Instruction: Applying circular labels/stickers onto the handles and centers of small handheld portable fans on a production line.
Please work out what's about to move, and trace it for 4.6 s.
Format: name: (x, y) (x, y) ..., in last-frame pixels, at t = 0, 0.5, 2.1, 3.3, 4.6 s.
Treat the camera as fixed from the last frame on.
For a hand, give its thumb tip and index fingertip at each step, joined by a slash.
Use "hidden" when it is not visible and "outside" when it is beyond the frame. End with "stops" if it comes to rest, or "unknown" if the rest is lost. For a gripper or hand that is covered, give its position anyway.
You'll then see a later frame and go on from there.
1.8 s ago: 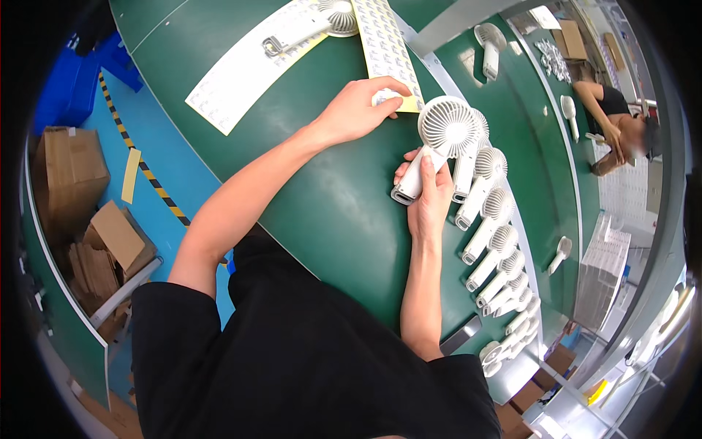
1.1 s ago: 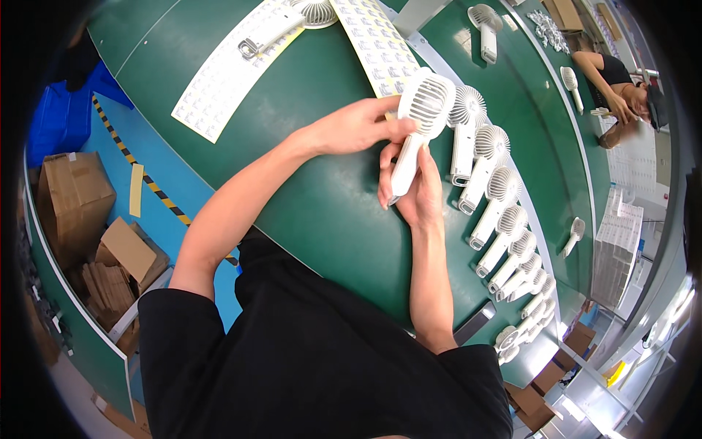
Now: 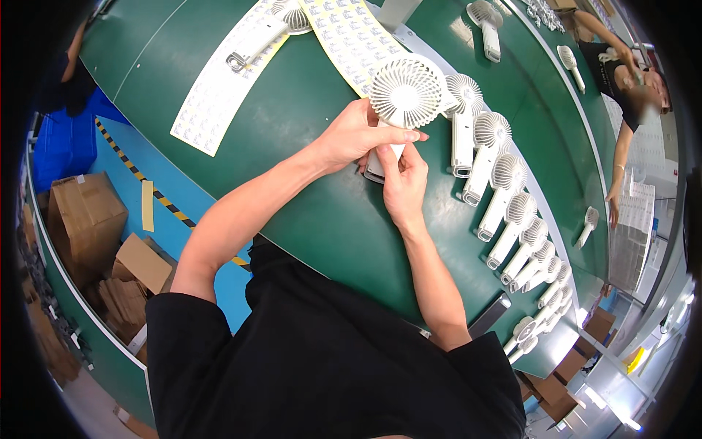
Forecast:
white handheld fan: (399, 113) (394, 115) (367, 150) (370, 143) (369, 110)
yellow-backed sticker sheet: (353, 42) (348, 41) (366, 54) (344, 44) (324, 26)
left hand: (413, 133)/(417, 124) (405, 101)/(410, 106) (384, 108)/(394, 79) (381, 104)/(378, 67) (345, 42)/(353, 35)
right hand: (381, 143)/(373, 138) (377, 142)/(372, 137) (421, 119)/(428, 109) (399, 116)/(405, 115) (363, 138)/(373, 130)

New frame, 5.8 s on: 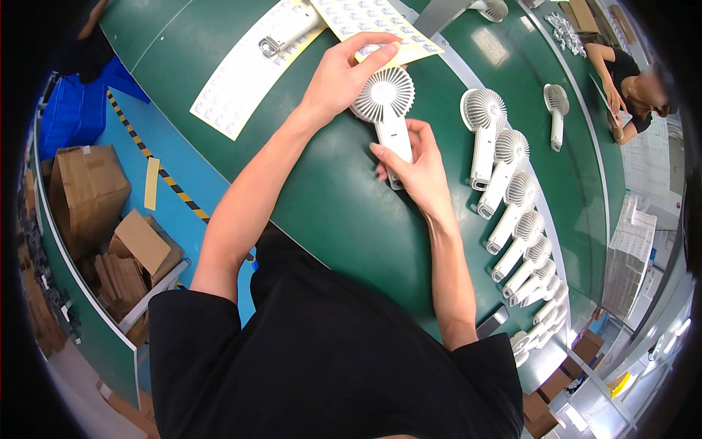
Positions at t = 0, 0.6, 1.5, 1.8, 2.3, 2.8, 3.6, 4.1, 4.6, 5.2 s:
white handheld fan: (388, 119) (512, 51) (561, 123) stops
white handheld fan: (489, 9) (489, 9) (527, 46) (463, 108) (453, 112) (415, 122) (426, 108) (440, 110) (458, 116) (415, 125)
yellow-backed sticker sheet: (371, 22) (360, 17) (375, 21) (393, 36) (395, 38) (388, 38) (406, 37) (401, 38) (383, 37) (385, 42)
left hand: (391, 49)/(398, 43) (388, 61)/(397, 57) (398, 73)/(411, 69) (404, 88)/(418, 88) (430, 112)/(435, 102) (433, 142)/(435, 135) (428, 131)/(434, 124) (434, 124)/(432, 127) (426, 98)/(433, 101) (432, 140)/(438, 127)
right hand: (378, 146)/(396, 130) (505, 55)/(519, 64) (517, 53)/(509, 53) (457, 122)/(446, 118) (452, 132)/(430, 125) (405, 149)/(398, 152) (400, 136)/(388, 139) (414, 132)/(409, 122) (452, 133)/(426, 139) (404, 147)/(396, 157)

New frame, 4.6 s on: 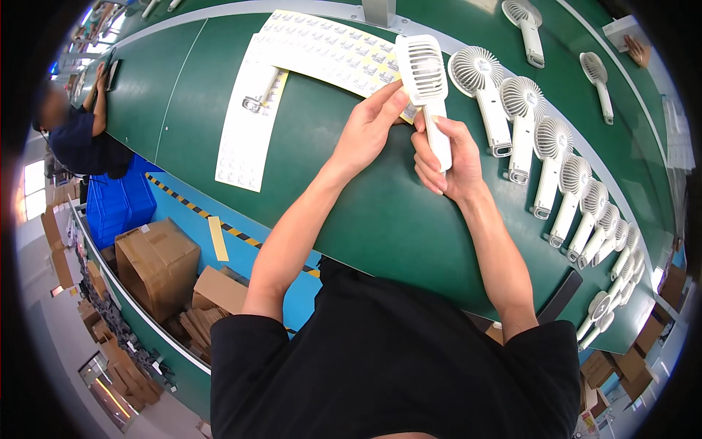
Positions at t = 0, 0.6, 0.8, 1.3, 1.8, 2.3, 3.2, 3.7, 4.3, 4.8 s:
white handheld fan: (429, 97) (394, 124) (396, 122) (409, 108) (403, 135) (380, 145) (380, 145) (380, 145) (380, 145) (443, 3)
yellow-backed sticker sheet: (333, 53) (336, 57) (333, 56) (274, 57) (335, 39) (336, 53) (333, 51) (330, 50) (315, 43) (294, 45)
left hand: (400, 90)/(416, 86) (424, 128)/(431, 110) (418, 128)/(425, 103) (317, 58)/(317, 45) (363, 76)/(361, 53) (390, 100)/(391, 73) (350, 65)/(340, 51) (351, 67)/(340, 52) (353, 68)/(342, 56) (335, 64)/(324, 53)
right hand: (443, 112)/(419, 130) (402, 145)/(401, 158) (402, 143)/(400, 151) (402, 120)/(406, 121) (406, 144)/(428, 150) (397, 96)/(397, 83) (414, 100)/(420, 96) (409, 101)/(422, 94) (415, 100)/(447, 95) (477, 33)/(493, 42)

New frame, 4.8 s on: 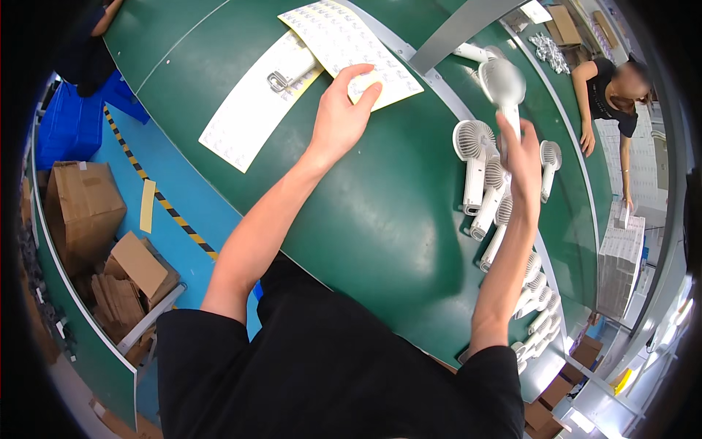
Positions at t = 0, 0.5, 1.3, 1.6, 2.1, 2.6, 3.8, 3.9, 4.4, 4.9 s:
white handheld fan: (476, 53) (488, 62) (502, 111) (450, 148) (448, 146) (450, 149) (416, 146) (415, 146) (417, 146) (412, 169)
yellow-backed sticker sheet: (351, 50) (348, 50) (370, 58) (378, 71) (389, 82) (390, 85) (387, 73) (386, 73) (386, 74) (397, 79)
left hand: (379, 87)/(369, 71) (380, 89)/(371, 73) (389, 101)/(384, 85) (393, 108)/(388, 91) (391, 112)/(400, 97) (392, 113)/(403, 108) (389, 115)/(397, 103) (389, 116)/(398, 103) (389, 115)/(395, 103) (389, 98)/(397, 83)
right hand: (496, 116)/(500, 125) (468, 34)/(475, 43) (505, 125)/(488, 122) (452, 159)/(442, 151) (448, 163)/(437, 155) (460, 164)/(435, 168) (398, 171)/(412, 167) (398, 171)/(415, 168) (399, 171)/(414, 165) (425, 165)/(430, 177)

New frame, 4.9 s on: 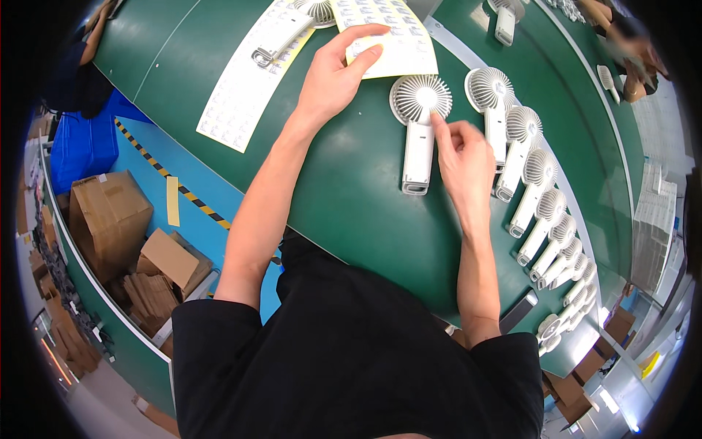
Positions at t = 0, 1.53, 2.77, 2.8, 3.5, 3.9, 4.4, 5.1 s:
white handheld fan: (419, 125) (419, 139) (418, 130) (418, 130) (417, 134) (439, 121) (508, 23) (508, 23)
yellow-backed sticker sheet: (386, 31) (397, 53) (389, 46) (389, 46) (381, 39) (357, 21) (357, 17) (377, 21)
left hand: (381, 52)/(388, 35) (410, 90)/(424, 76) (392, 59)/(396, 48) (392, 59)/(396, 48) (391, 58)/(395, 46) (378, 46)/(379, 33) (392, 60)/(394, 48) (414, 86)/(414, 70)
right hand: (435, 120)/(444, 134) (423, 93)/(431, 87) (448, 107)/(453, 107) (448, 107)/(453, 107) (457, 103)/(465, 105) (448, 151)/(467, 140) (505, 16)/(501, 19) outside

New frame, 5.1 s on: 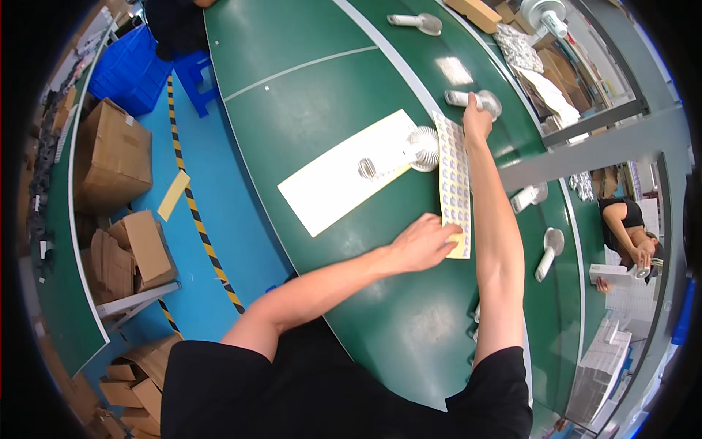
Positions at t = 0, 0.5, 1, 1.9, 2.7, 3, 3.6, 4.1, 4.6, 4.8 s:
white handheld fan: (475, 102) (480, 112) (503, 169) (474, 276) (486, 270) (479, 272) (478, 268) (493, 286) (486, 300) (477, 296)
yellow-backed sticker sheet: (454, 184) (453, 185) (446, 173) (465, 204) (465, 206) (474, 214) (477, 220) (443, 199) (437, 191) (452, 202)
left hand: (454, 246)/(459, 233) (452, 243)/(459, 231) (450, 239)/(451, 228) (462, 272)/(463, 265) (461, 268)/(460, 261) (457, 271)/(460, 262) (453, 260)/(459, 252) (465, 249)/(464, 243) (453, 217)/(455, 200) (457, 233)/(462, 219)
right hand: (469, 94)/(469, 112) (462, 105)/(465, 113) (490, 173)/(476, 170) (453, 278)/(438, 269) (447, 273)/(437, 269) (436, 272)/(433, 268) (431, 275)/(443, 265) (456, 280)/(457, 270) (464, 295)/(457, 287) (452, 290)/(447, 286)

